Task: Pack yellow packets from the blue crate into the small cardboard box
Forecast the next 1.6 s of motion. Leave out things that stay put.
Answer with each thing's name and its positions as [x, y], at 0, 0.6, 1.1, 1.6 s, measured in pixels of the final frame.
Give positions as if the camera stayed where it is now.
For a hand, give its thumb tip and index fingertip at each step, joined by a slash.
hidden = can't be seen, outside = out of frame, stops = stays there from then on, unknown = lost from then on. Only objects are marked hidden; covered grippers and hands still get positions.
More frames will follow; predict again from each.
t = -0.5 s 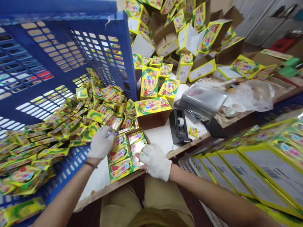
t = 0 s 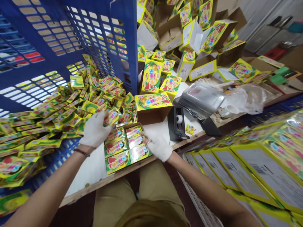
yellow printed packet: hidden [121, 115] [121, 115] [133, 128]
left hand: [115, 124]/[111, 116] [124, 117]/[122, 117] [121, 115]/[121, 113] [127, 126]/[129, 127]
right hand: [141, 139]/[138, 133] [139, 136]/[139, 138] [143, 126]/[139, 123] [140, 125]/[138, 121]

